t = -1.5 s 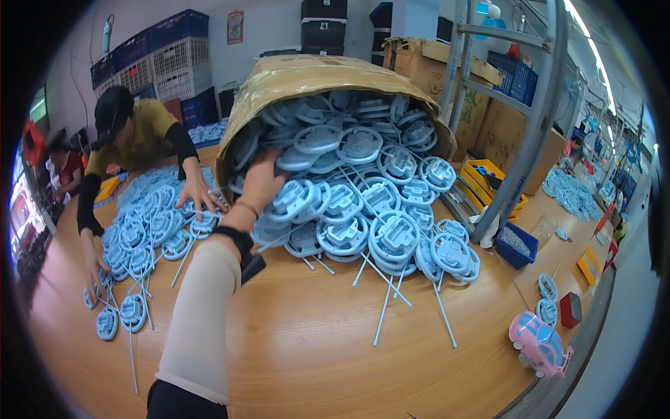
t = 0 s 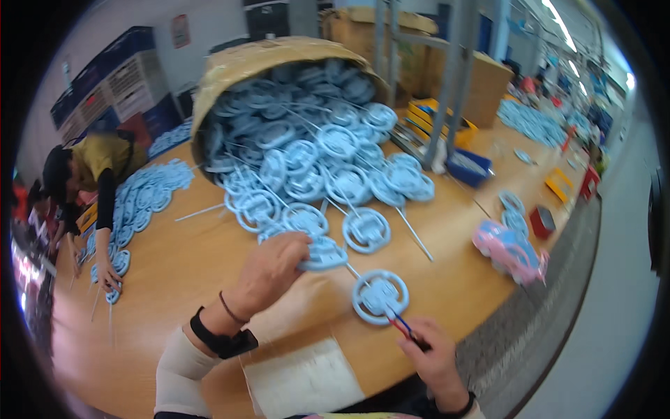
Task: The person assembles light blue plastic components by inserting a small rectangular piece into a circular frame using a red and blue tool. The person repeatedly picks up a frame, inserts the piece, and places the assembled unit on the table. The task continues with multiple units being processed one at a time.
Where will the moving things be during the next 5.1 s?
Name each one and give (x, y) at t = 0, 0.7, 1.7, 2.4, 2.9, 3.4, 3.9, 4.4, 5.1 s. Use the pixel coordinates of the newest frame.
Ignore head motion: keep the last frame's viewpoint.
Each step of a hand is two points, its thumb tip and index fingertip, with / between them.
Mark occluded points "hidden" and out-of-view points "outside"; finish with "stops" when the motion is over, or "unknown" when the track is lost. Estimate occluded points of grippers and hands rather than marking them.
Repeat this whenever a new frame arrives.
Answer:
red and blue wire probe tool: (406, 330) (419, 358) (387, 334) (365, 357) (357, 358) (355, 360) (388, 333) (394, 289) (380, 344)
light blue steering-wheel remote: (319, 253) (415, 386) (353, 358) (346, 352) (348, 353) (346, 352) (273, 304) (127, 263) (127, 263)
light blue steering-wheel remote: (379, 296) (379, 296) (379, 296) (379, 296) (379, 296) (379, 296) (379, 296) (375, 299) (346, 339)
left hand: (306, 267)/(302, 254) (393, 367)/(397, 345) (328, 332)/(342, 322) (326, 334)/(332, 324) (325, 341)/(337, 329) (317, 335)/(335, 333) (241, 295)/(264, 284) (352, 300)/(357, 289) (325, 327)/(337, 318)
right hand: (398, 345)/(403, 327) (405, 371)/(417, 355) (392, 352)/(399, 332) (382, 362)/(382, 355) (376, 365)/(377, 358) (373, 368)/(375, 362) (389, 342)/(391, 336) (392, 305)/(396, 287) (396, 353)/(399, 346)

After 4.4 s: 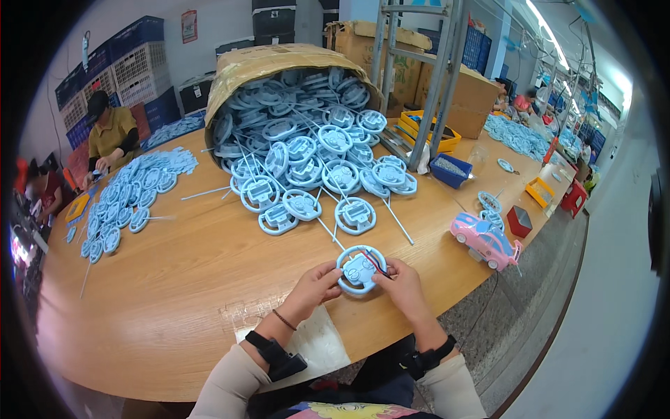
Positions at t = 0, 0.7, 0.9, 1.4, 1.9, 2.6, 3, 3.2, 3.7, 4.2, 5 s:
red and blue wire probe tool: (377, 265) (364, 306) (362, 306) (354, 314) (343, 310) (353, 305) (358, 296) (369, 287) (381, 288) (357, 309) (356, 315)
light blue steering-wheel remote: (360, 269) (335, 290) (339, 290) (343, 299) (333, 298) (161, 202) stops
light blue steering-wheel remote: (301, 204) (301, 204) (301, 204) (301, 204) (301, 204) (301, 204) (296, 215) (322, 263) (353, 322) (342, 296) (347, 304)
left hand: (339, 271)/(343, 265) (315, 287)/(326, 282) (316, 288)/(328, 282) (318, 295)/(331, 291) (311, 284)/(332, 287) (277, 203)/(259, 204) (285, 214)/(282, 211) (312, 259)/(324, 255) (341, 295)/(352, 295) (319, 286)/(327, 288) (326, 291)/(339, 297)
right hand: (375, 279)/(379, 265) (378, 314)/(381, 309) (377, 315)/(380, 310) (372, 321)/(376, 315) (358, 319)/(362, 313) (365, 315)/(368, 309) (365, 311)/(367, 304) (366, 306)/(367, 291) (374, 310)/(370, 306) (374, 317)/(377, 310) (373, 324)/(378, 319)

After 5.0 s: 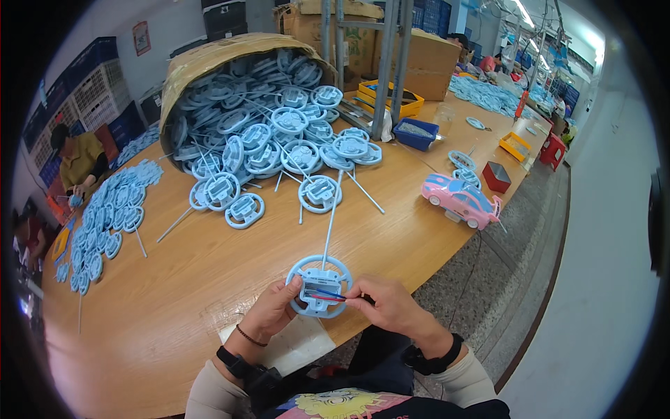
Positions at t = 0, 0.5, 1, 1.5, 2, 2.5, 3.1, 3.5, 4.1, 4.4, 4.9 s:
red and blue wire probe tool: (332, 296) (335, 278) (337, 279) (346, 254) (336, 283) (332, 294) (333, 297) (320, 294) (335, 282) (332, 285) (317, 283)
light blue steering-wheel remote: (319, 287) (181, 215) (117, 228) (117, 228) (117, 228) (117, 228) (117, 228) (117, 228) (117, 228) hidden hidden
light blue steering-wheel remote: (245, 209) (245, 209) (260, 217) (327, 272) (313, 271) (319, 279) (320, 284) (309, 282) (137, 224) stops
light blue steering-wheel remote: (222, 191) (222, 191) (222, 191) (222, 191) (222, 191) (222, 191) (222, 191) (222, 191) (222, 191) (219, 207) (286, 276)
left hand: (298, 276)/(314, 280) (180, 225)/(197, 211) (270, 232)/(258, 215) (296, 265)/(307, 254) (292, 267)/(304, 263) (293, 272)/(309, 269) (294, 275)/(312, 274) (284, 268)/(307, 271) (207, 205)/(203, 204) (227, 204)/(219, 206) (277, 269)/(288, 266)
right hand: (351, 303)/(355, 297) (352, 289)/(355, 283) (353, 289)/(355, 284) (359, 269)/(359, 266) (357, 290)/(359, 285) (351, 300)/(355, 295) (353, 302)/(356, 300) (339, 300)/(342, 296) (352, 291)/(355, 287) (349, 294)/(351, 289) (340, 286)/(341, 283)

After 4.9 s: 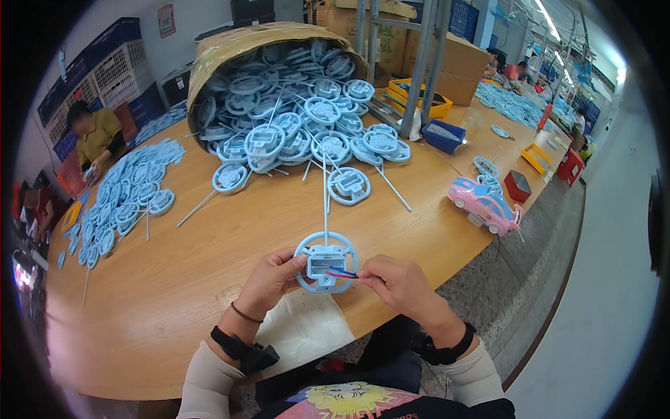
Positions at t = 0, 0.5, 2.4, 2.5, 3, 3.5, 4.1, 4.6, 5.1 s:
red and blue wire probe tool: (343, 273) (349, 286) (344, 279) (346, 279) (356, 277) (343, 286) (341, 292) (345, 276) (361, 276)
light blue steering-wheel remote: (326, 262) (341, 273) hidden (180, 175) stops
light blue steering-wheel remote: (265, 142) (265, 142) (275, 240) (274, 248) (315, 257) (335, 273) (329, 279) (214, 207) (151, 229)
left hand: (303, 256)/(313, 255) (312, 263)/(326, 266) (268, 231)/(263, 230) (262, 239)/(261, 238) (295, 256)/(295, 244) (309, 267)/(315, 262) (306, 265)/(329, 268) (195, 216)/(211, 203) (329, 195)/(313, 180)
right hand: (367, 278)/(368, 275) (371, 292)/(373, 288) (363, 287)/(364, 281) (362, 289)/(362, 282) (374, 288)/(376, 285) (364, 291)/(368, 287) (360, 298)/(366, 295) (362, 287)/(365, 282) (372, 287)/(374, 284)

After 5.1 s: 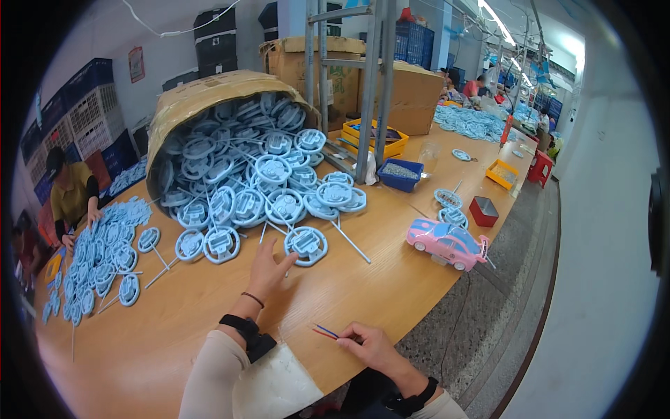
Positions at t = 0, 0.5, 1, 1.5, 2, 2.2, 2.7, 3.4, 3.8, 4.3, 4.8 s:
red and blue wire probe tool: (328, 333) (343, 341) hidden hidden hidden hidden hidden hidden hidden hidden hidden
light blue steering-wheel remote: (306, 245) (306, 243) (302, 265) (298, 282) (288, 293) (287, 296) (284, 301) (284, 300) (285, 297) (296, 287) (295, 295)
left hand: (290, 254)/(274, 239) (280, 263)/(274, 247) (264, 281)/(269, 275) (262, 297)/(270, 300) (256, 305)/(265, 311) (255, 306)/(266, 313) (251, 310)/(263, 317) (249, 309)/(261, 315) (251, 307)/(262, 314) (267, 300)/(278, 305) (284, 291)/(295, 293)
right hand: (340, 343)/(342, 339) (358, 348)/(355, 344) (397, 332)/(394, 336) (394, 329)/(392, 333) (392, 345)/(389, 349) (385, 360)/(382, 362) (382, 370)/(379, 371) (382, 367)/(378, 366) (388, 356)/(384, 358) (392, 339)/(387, 341) (404, 315)/(404, 312)

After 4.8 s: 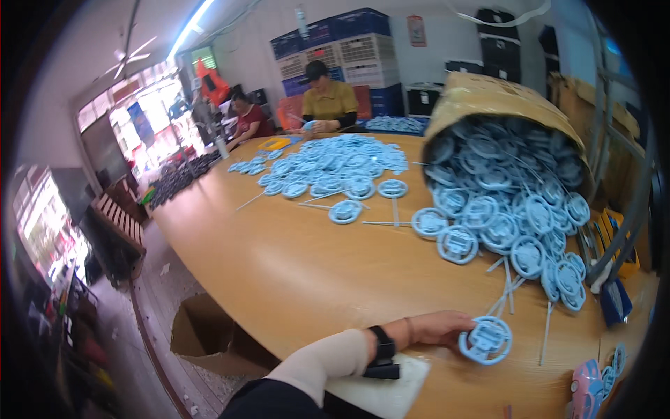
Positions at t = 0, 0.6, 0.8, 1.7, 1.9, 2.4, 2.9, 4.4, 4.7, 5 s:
red and blue wire probe tool: hidden (477, 397) (471, 402) (463, 409) (462, 414) outside (459, 413) (510, 408) (509, 405) (496, 404)
light blue steering-wheel remote: (486, 339) (475, 363) (474, 371) (467, 390) (467, 394) (449, 412) (407, 246) hidden hidden hidden
light blue steering-wheel remote: (429, 222) (429, 222) (429, 222) (429, 222) (429, 222) (429, 222) (429, 222) (429, 222) (436, 223) (433, 275)
left hand: (476, 324)/(480, 334) (463, 343)/(469, 350) (462, 351)/(467, 356) (457, 368)/(464, 373) (456, 369)/(462, 377) (451, 392)/(462, 404) (384, 233)/(405, 233) (467, 233)/(475, 224) (423, 230)/(428, 225) (424, 270)/(436, 269)
right hand: outside (480, 414)/(486, 414) (472, 418)/(478, 418) outside outside outside outside outside (500, 418)/outside (475, 418)/(483, 413)

